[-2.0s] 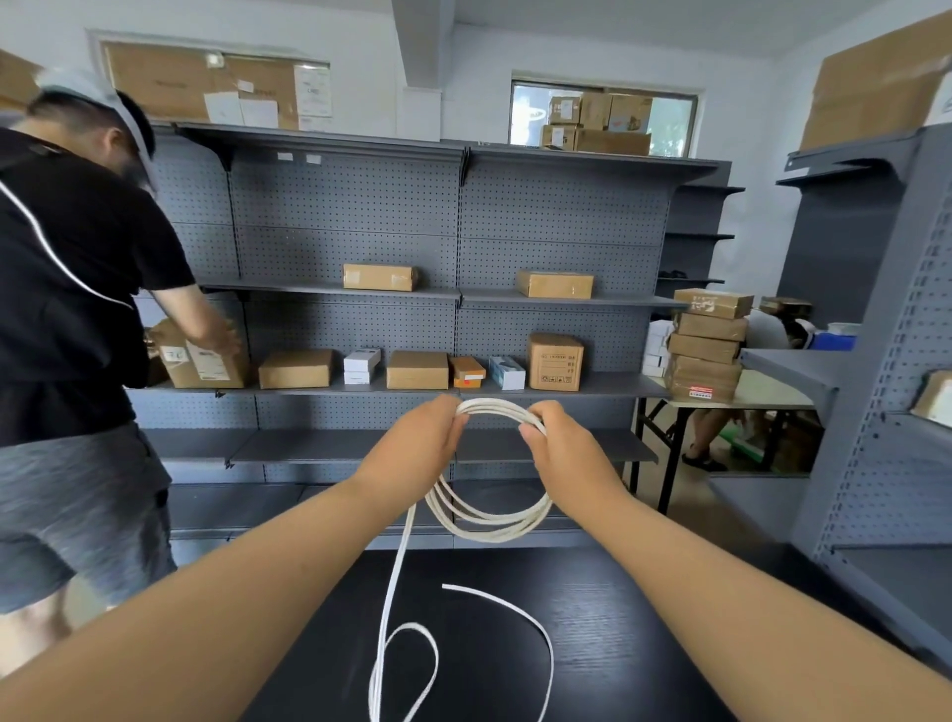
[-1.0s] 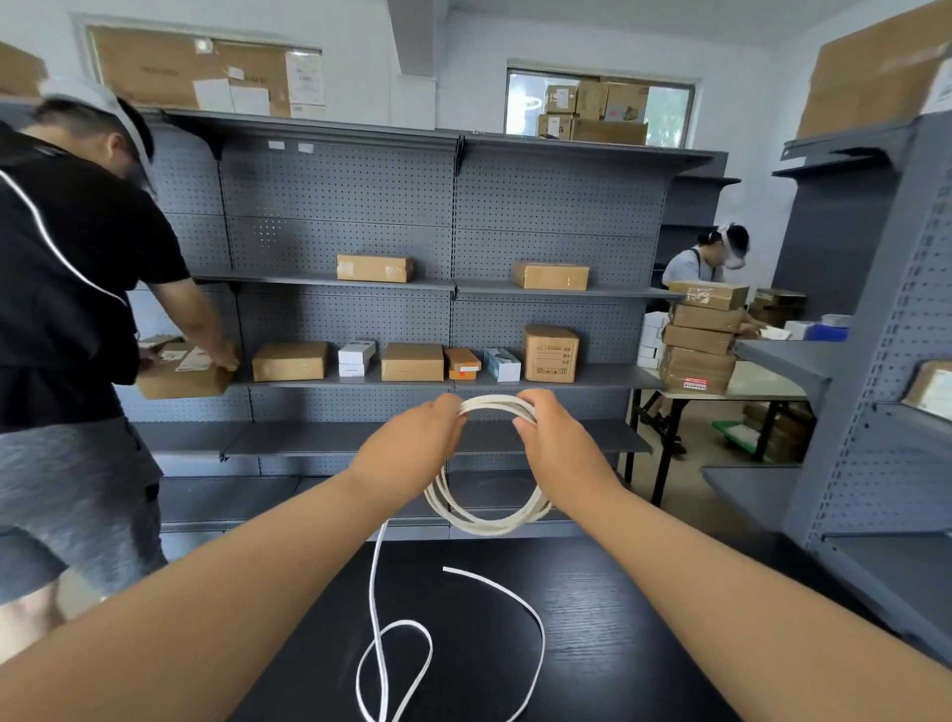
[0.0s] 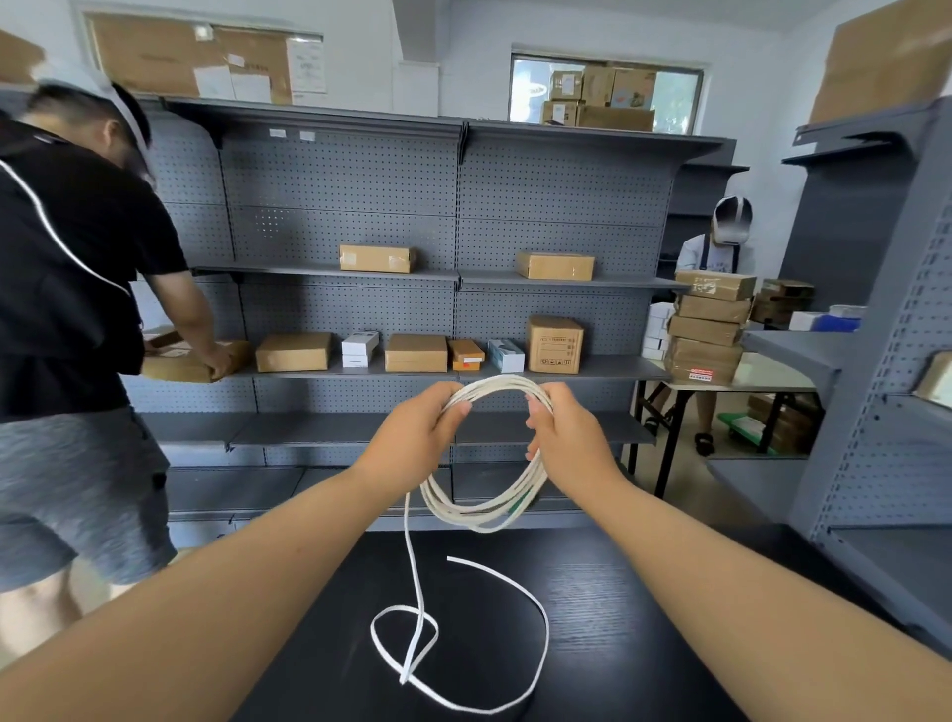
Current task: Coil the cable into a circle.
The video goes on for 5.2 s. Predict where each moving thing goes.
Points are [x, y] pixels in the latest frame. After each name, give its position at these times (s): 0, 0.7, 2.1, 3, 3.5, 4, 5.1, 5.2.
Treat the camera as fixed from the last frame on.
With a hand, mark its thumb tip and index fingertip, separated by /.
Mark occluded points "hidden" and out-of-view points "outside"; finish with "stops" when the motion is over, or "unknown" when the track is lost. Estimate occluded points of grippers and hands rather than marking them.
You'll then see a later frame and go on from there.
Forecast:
white cable with green connector: [485, 459] [490, 468] [488, 492] [527, 442] [525, 434] [503, 445] [488, 463] [488, 466]
left hand: [467, 399]/[468, 410] [469, 432]/[464, 434] [471, 425]/[462, 424] [429, 400]/[464, 424] [460, 416]/[493, 433] [464, 413]/[475, 411] [459, 383]/[475, 421] [449, 393]/[480, 412]
right hand: [531, 395]/[526, 403] [529, 408]/[528, 416] [505, 428]/[507, 408] [577, 380]/[574, 394] [577, 374]/[570, 388] [546, 393]/[545, 405] [526, 395]/[525, 399] [528, 395]/[527, 405]

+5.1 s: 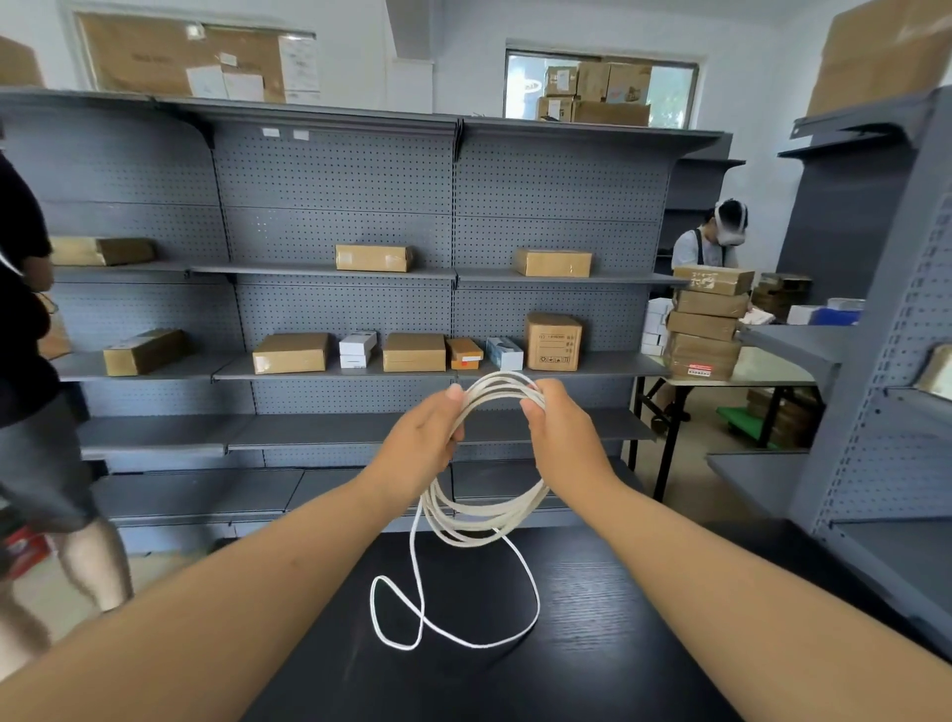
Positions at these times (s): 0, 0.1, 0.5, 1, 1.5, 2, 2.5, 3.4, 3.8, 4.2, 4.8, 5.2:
white cable with green connector: [488, 464] [488, 468] [494, 474] [494, 483] [498, 479] [501, 471] [503, 467] [489, 470] [488, 468] [491, 469] [478, 477] [473, 481]
left hand: [456, 384]/[473, 422] [447, 394]/[478, 413] [456, 416]/[473, 411] [461, 410]/[465, 432] [462, 426]/[486, 426] [459, 416]/[474, 414] [475, 409]/[480, 382] [461, 399]/[475, 408] [465, 400]/[473, 404] [465, 404]/[482, 401] [467, 407]/[466, 411] [475, 408]/[479, 413]
right hand: [525, 394]/[524, 399] [527, 395]/[526, 405] [530, 397]/[527, 403] [531, 401]/[528, 411] [543, 401]/[538, 413] [547, 397]/[543, 409] [560, 395]/[553, 408] [521, 394]/[526, 394] [526, 398]/[532, 406] [532, 395]/[536, 407] [516, 411]/[521, 391] [507, 437]/[522, 422]

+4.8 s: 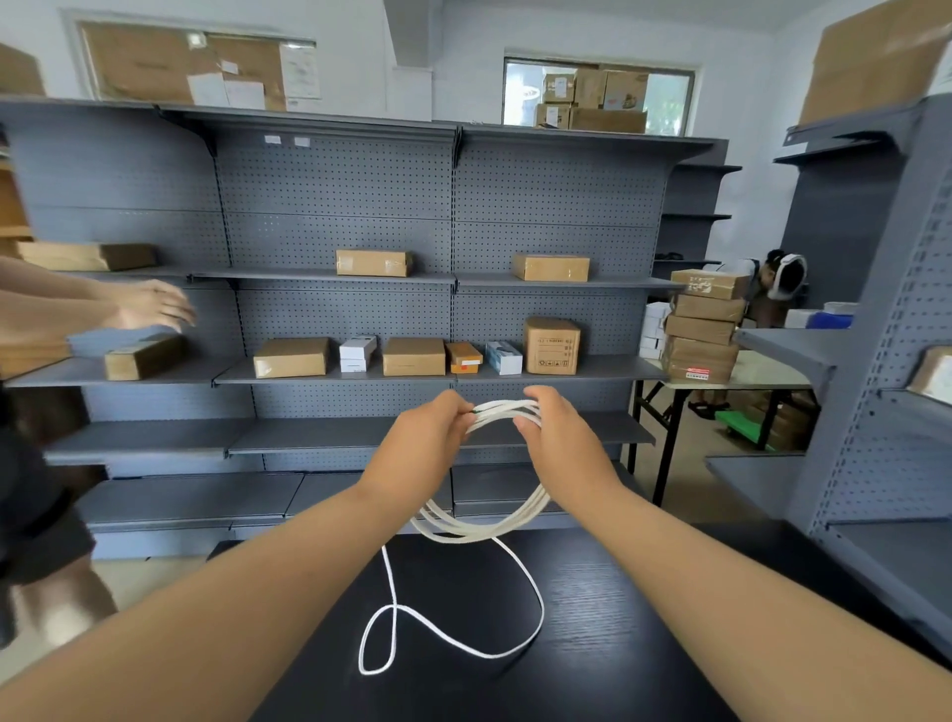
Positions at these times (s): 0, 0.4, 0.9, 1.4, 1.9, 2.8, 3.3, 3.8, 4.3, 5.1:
white cable with green connector: [479, 476] [473, 481] [485, 480] [480, 487] [491, 484] [499, 462] [486, 468] [479, 477] [499, 457] [464, 476]
left hand: [468, 408]/[467, 412] [476, 409]/[479, 414] [470, 418]/[483, 420] [477, 418]/[469, 430] [470, 437]/[468, 449] [457, 405]/[467, 415] [471, 385]/[470, 402] [469, 395]/[473, 402] [469, 418]/[474, 417] [485, 408]/[473, 405]
right hand: [516, 412]/[520, 393] [507, 438]/[522, 423] [520, 412]/[529, 423] [495, 435]/[499, 410] [530, 450]/[528, 427] [538, 406]/[544, 420] [505, 415]/[514, 387] [500, 400]/[493, 400] [536, 389]/[529, 383] [502, 410]/[492, 391]

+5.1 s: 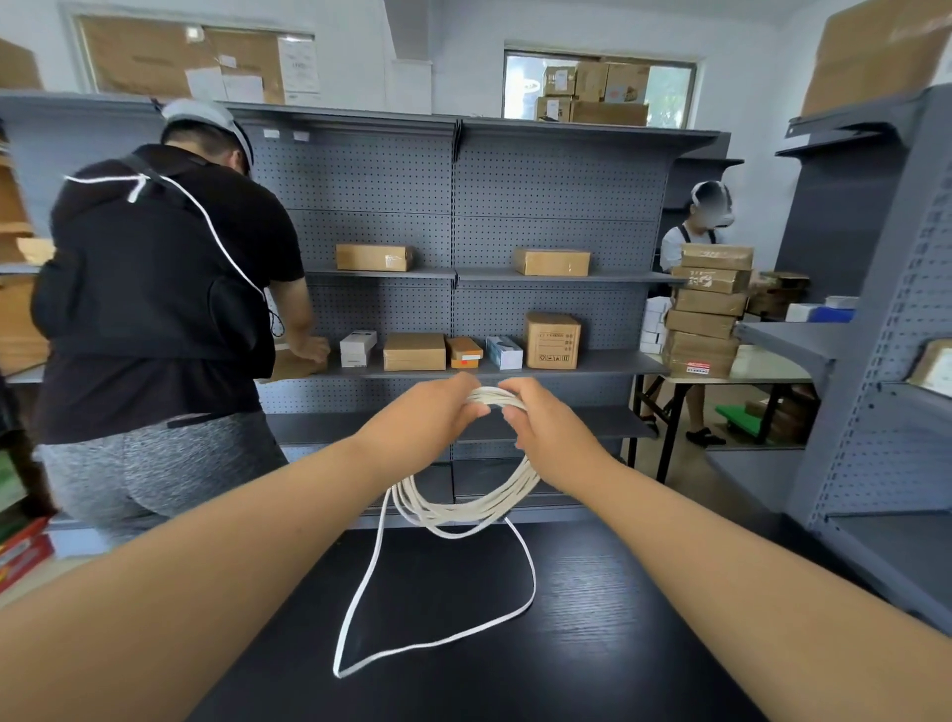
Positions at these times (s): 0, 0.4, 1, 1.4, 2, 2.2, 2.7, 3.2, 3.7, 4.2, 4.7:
white cable with green connector: [464, 467] [482, 462] [469, 474] [476, 478] [480, 474] [481, 497] [507, 464] [487, 483] [489, 488] [505, 459] [488, 458]
left hand: [485, 400]/[474, 397] [468, 418]/[463, 426] [464, 408]/[452, 415] [472, 423]/[467, 427] [453, 406]/[444, 414] [467, 420]/[459, 422] [471, 425]/[472, 445] [473, 422]/[458, 426] [447, 408]/[452, 458] [462, 418]/[479, 434] [470, 401]/[465, 415]
right hand: [502, 402]/[492, 384] [523, 389]/[511, 385] [500, 422]/[500, 383] [501, 412]/[504, 410] [510, 417]/[511, 401] [487, 427]/[486, 408] [542, 392]/[542, 407] [518, 419]/[518, 398] [512, 417]/[509, 414] [553, 395]/[549, 396] [518, 408]/[527, 366]

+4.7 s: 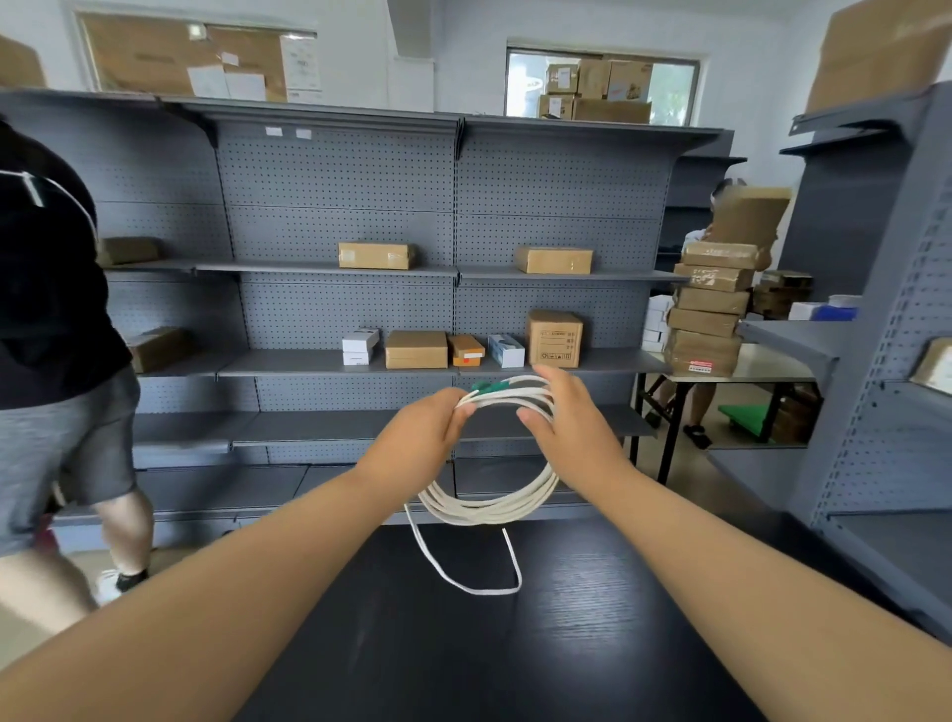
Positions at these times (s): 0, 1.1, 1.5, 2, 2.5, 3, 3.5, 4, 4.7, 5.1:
white cable with green connector: [489, 454] [482, 473] [485, 489] [506, 464] [490, 445] [470, 477] [498, 446] [464, 475] [474, 451] [469, 476]
left hand: [472, 397]/[467, 411] [479, 403]/[466, 424] [486, 413]/[468, 438] [465, 436]/[460, 447] [462, 380]/[455, 394] [482, 409]/[465, 412] [464, 409]/[462, 424] [474, 413]/[456, 418] [434, 405]/[427, 416] [442, 420]/[436, 421]
right hand: [519, 405]/[529, 363] [508, 414]/[518, 361] [500, 431]/[490, 407] [534, 406]/[529, 398] [528, 404]/[531, 402] [493, 419]/[490, 410] [535, 390]/[530, 396] [496, 414]/[493, 407] [527, 408]/[524, 404] [502, 416]/[502, 416]

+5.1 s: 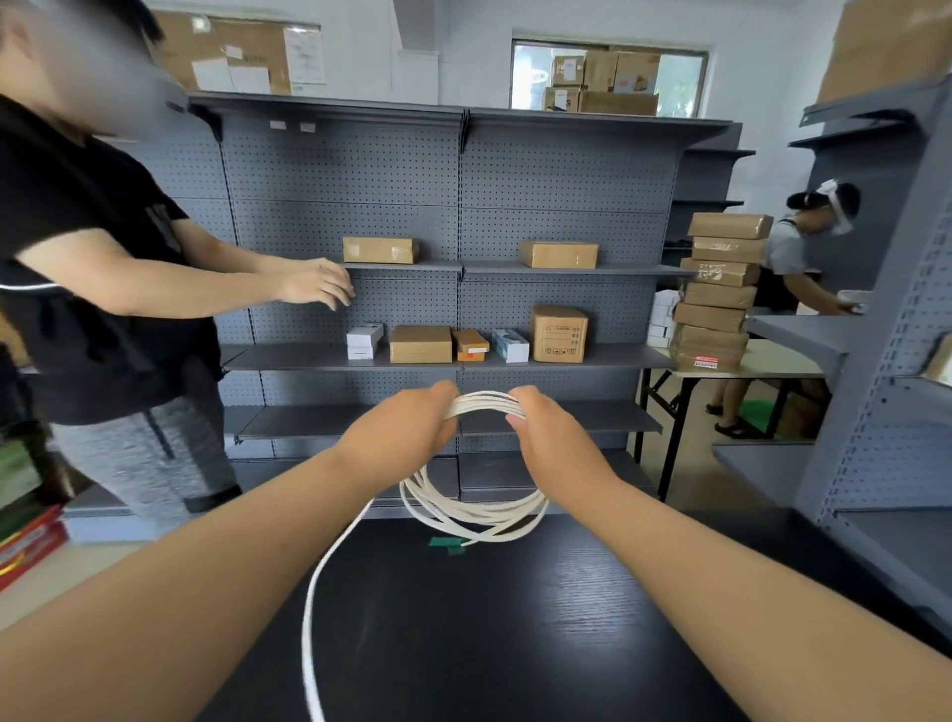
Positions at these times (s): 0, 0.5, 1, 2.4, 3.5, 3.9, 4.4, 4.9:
white cable with green connector: [474, 469] [489, 456] [484, 484] [499, 454] [469, 469] [475, 485] [473, 500] [478, 499]
left hand: [447, 413]/[441, 415] [454, 406]/[445, 421] [471, 428]/[452, 427] [393, 366]/[412, 375] [464, 418]/[458, 417] [476, 431]/[474, 425] [462, 430]/[456, 440] [479, 445]/[477, 444]
right hand: [507, 409]/[507, 410] [534, 401]/[529, 405] [502, 412]/[503, 419] [543, 399]/[535, 402] [502, 418]/[499, 390] [516, 417]/[508, 410] [494, 443]/[491, 399] [512, 439]/[495, 417]

